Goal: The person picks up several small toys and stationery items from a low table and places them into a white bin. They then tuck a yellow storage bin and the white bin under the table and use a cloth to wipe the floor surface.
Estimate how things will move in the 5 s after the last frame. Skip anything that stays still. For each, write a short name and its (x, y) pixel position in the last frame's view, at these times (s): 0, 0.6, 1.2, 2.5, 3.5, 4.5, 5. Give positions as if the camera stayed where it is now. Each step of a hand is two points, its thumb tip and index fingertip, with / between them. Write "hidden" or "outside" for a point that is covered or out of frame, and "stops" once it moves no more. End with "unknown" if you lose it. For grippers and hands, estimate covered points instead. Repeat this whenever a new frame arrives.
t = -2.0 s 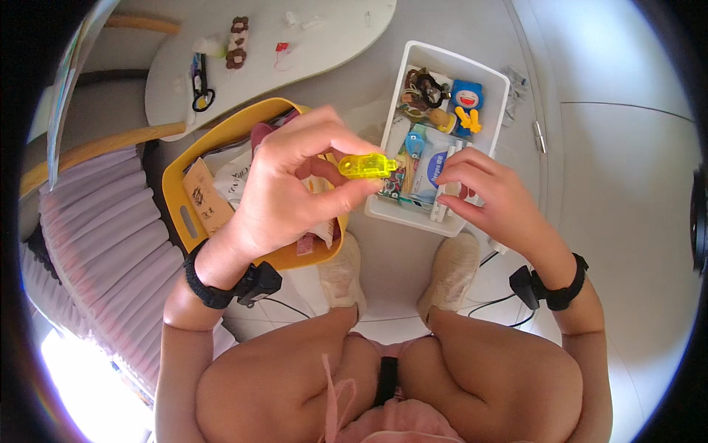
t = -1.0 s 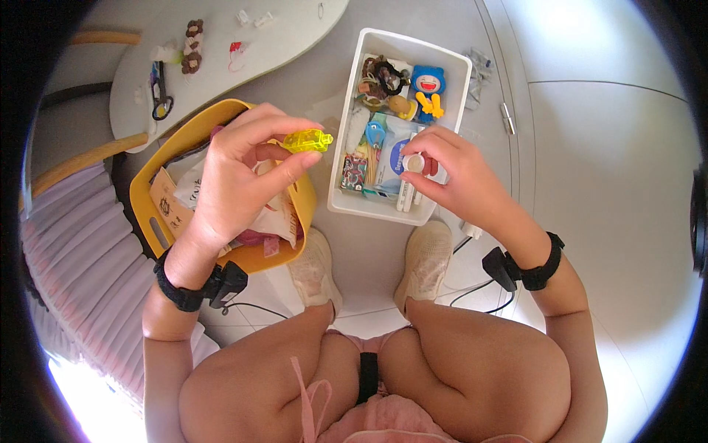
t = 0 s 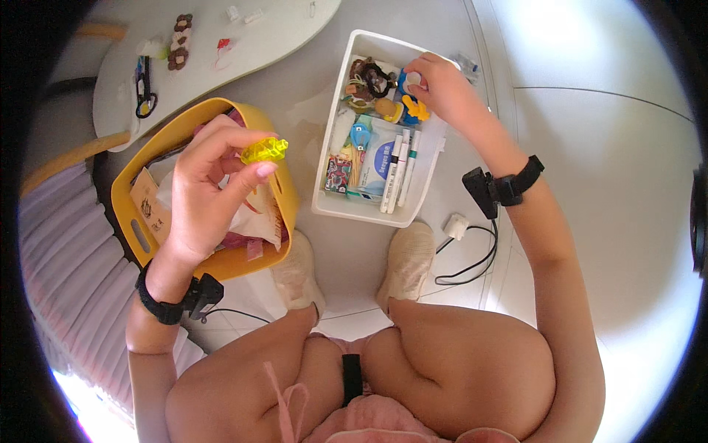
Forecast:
translucent yellow correction tape: (265, 151) (319, 156) (359, 160) (354, 177) stops
small white-capped bottle: (414, 80) (396, 68) stops
small white tube: hidden hidden hidden outside (339, 4) (367, 200) (362, 177)
left hand: (272, 169)/(271, 141) (320, 167)/(321, 152) (362, 169)/(357, 156) (201, 65)/(192, 58) (339, 12)/(331, 8) (336, 236)/(344, 209) (259, 223)/(269, 200)
right hand: (415, 88)/(410, 72) (421, 96)/(412, 71) (380, 168)/(371, 163) (399, 182)/(401, 180) (432, 177)/(430, 165) (381, 210)/(387, 201) (366, 159)/(367, 158)

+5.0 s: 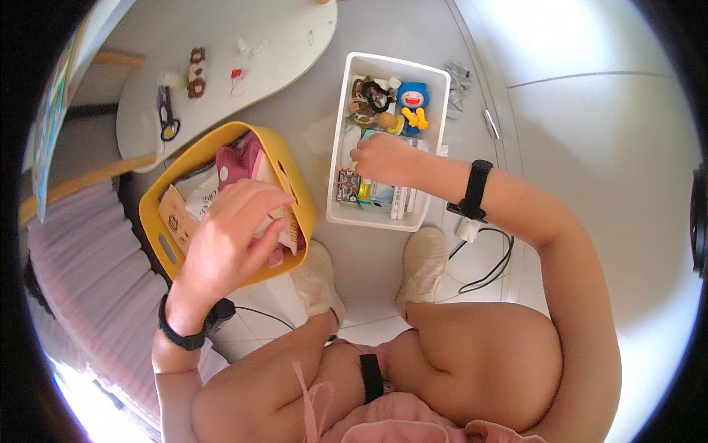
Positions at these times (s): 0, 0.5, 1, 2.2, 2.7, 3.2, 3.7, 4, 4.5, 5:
black pen: hidden hidden hidden (326, 235) (397, 188) (414, 190) stops
black hair tie: (170, 130) (170, 130) (170, 130) (170, 130) (170, 130) (170, 130) (170, 130) (184, 143) (148, 113) (151, 122)
left hand: (275, 224)/(283, 203) (143, 264)/(143, 252) (166, 113)/(161, 116) (293, 241)/(300, 245) (401, 183)/(396, 190) (399, 200)/(392, 199) (152, 130)/(149, 134) (178, 137)/(171, 125) (157, 111)/(151, 112) (158, 119)/(155, 119)
right hand: (375, 170)/(376, 169) (412, 180)/(402, 176) (481, 228)/(477, 220) (482, 229)/(481, 221) (486, 230)/(483, 222) (478, 218)/(474, 210) (467, 214)/(463, 205) (476, 214)/(470, 208) (477, 206)/(472, 200) (479, 204)/(477, 203)

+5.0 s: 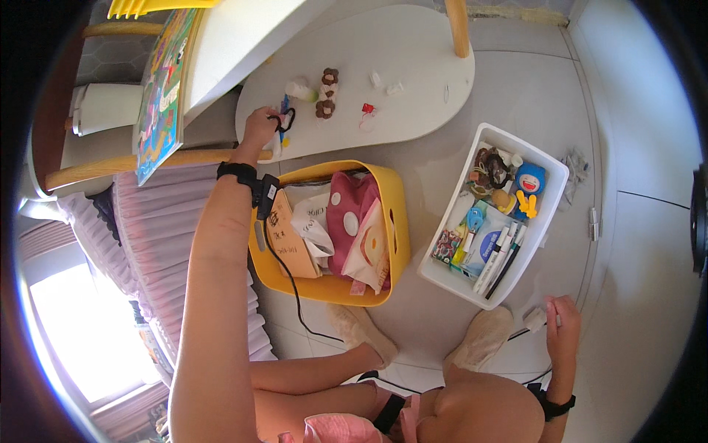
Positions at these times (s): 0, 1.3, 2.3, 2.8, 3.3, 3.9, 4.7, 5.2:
black hair tie: (274, 121) (500, 163) hidden hidden hidden hidden hidden hidden
black hair tie: (287, 120) (503, 177) hidden hidden hidden hidden hidden hidden
white and green bottle: (301, 91) (301, 91) (295, 89) (369, 137) (518, 276) (476, 246) (480, 263) (489, 269)
left hand: (282, 118)/(278, 116) (483, 153)/(485, 148) (306, 86)/(294, 79) (356, 123)/(349, 109) (510, 287)/(521, 244) (475, 251)/(476, 224) (480, 258)/(474, 245) (450, 204)/(433, 213)
right hand: (552, 305)/(551, 302) (548, 313)/(548, 310) (549, 300)/(550, 293) (540, 297)/(540, 287) (497, 295)/(500, 264) (527, 295)/(524, 283) (529, 303)/(533, 291) (535, 294)/(538, 282)

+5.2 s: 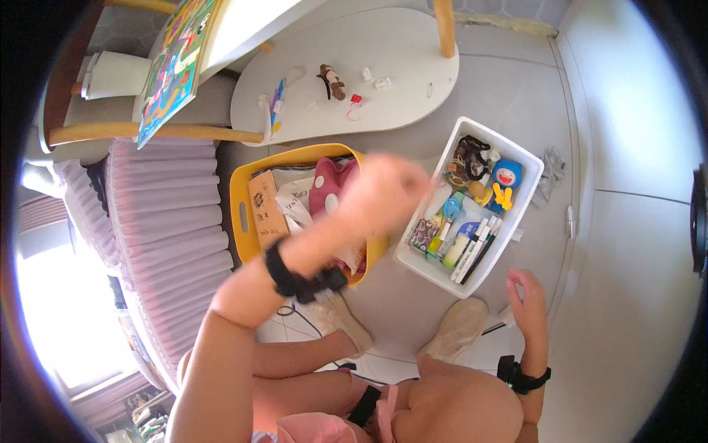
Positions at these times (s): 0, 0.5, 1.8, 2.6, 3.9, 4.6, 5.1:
brown and cream flower hair clip: (332, 82) (324, 83) (464, 280) (469, 282) (472, 248) (462, 282) (451, 267)
left hand: (426, 186)/(410, 195) (334, 76)/(329, 87) (441, 290)/(473, 259) (446, 256)/(464, 245) (446, 250)/(455, 243) (441, 277)/(445, 275) (433, 266)/(444, 265)
right hand: (510, 284)/(513, 274) (514, 294)/(517, 283) (504, 297)/(510, 266) (510, 302)/(512, 277) (497, 273)/(497, 251) (481, 296)/(481, 270) (468, 263)/(470, 243)

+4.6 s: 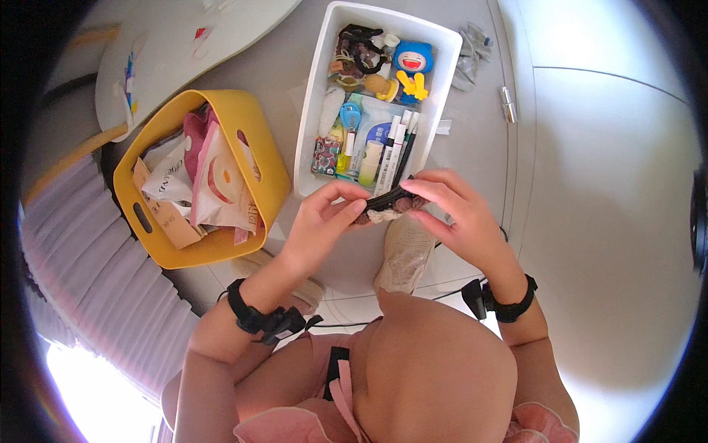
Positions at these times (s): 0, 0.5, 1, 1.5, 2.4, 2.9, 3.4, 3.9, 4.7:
brown and cream flower hair clip: (387, 205) (366, 190) (323, 159) stops
white plastic clay tool: (123, 111) (123, 111) (123, 111) (123, 111) (148, 105) (173, 101) (341, 188) (521, 221) (474, 241)
blue and purple plastic clay tools: (129, 80) (129, 80) (129, 80) (129, 80) (129, 80) (129, 80) (129, 80) (137, 78) (114, 68)
left hand: (359, 205)/(363, 200) (344, 194)/(359, 188) (298, 257)/(311, 247) (192, 251)/(202, 240) (140, 91)/(133, 93) (172, 137)/(174, 125) (200, 141)/(209, 128) (142, 71)/(136, 78) (114, 62)/(109, 68)
right hand: (418, 216)/(407, 185) (386, 180)/(382, 153) (324, 144)/(329, 133) (325, 139)/(331, 128) (355, 129)/(354, 121) (273, 121)/(272, 106) (332, 192)/(337, 206) (522, 218)/(512, 227) (468, 248)/(474, 248)

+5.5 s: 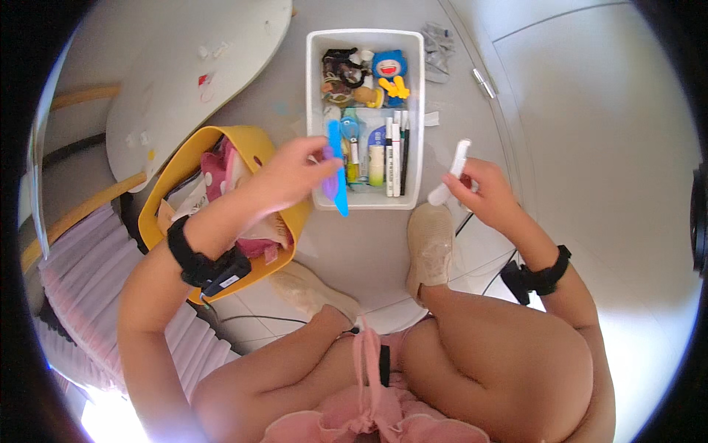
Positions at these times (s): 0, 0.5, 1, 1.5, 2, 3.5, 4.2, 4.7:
white plastic clay tool: (452, 173) (440, 158) (451, 163) (447, 170) (441, 177) (358, 160) stops
blue and purple plastic clay tools: (335, 168) (391, 160) (396, 153) (402, 162) (402, 162) (402, 162) (402, 162) (393, 159)
left hand: (340, 157)/(333, 165) (393, 158)/(380, 159) (400, 155)/(390, 155) (354, 120)/(358, 112) (356, 113)/(363, 109) (189, 342)/(177, 333) (149, 346)/(135, 344) (136, 347)/(122, 346)
right hand: (446, 181)/(456, 186) (435, 168)/(446, 172) (448, 172)/(455, 176) (446, 178)/(458, 180) (441, 186)/(454, 186) (368, 145)/(369, 121) (402, 146)/(399, 145) (396, 136)/(397, 135)

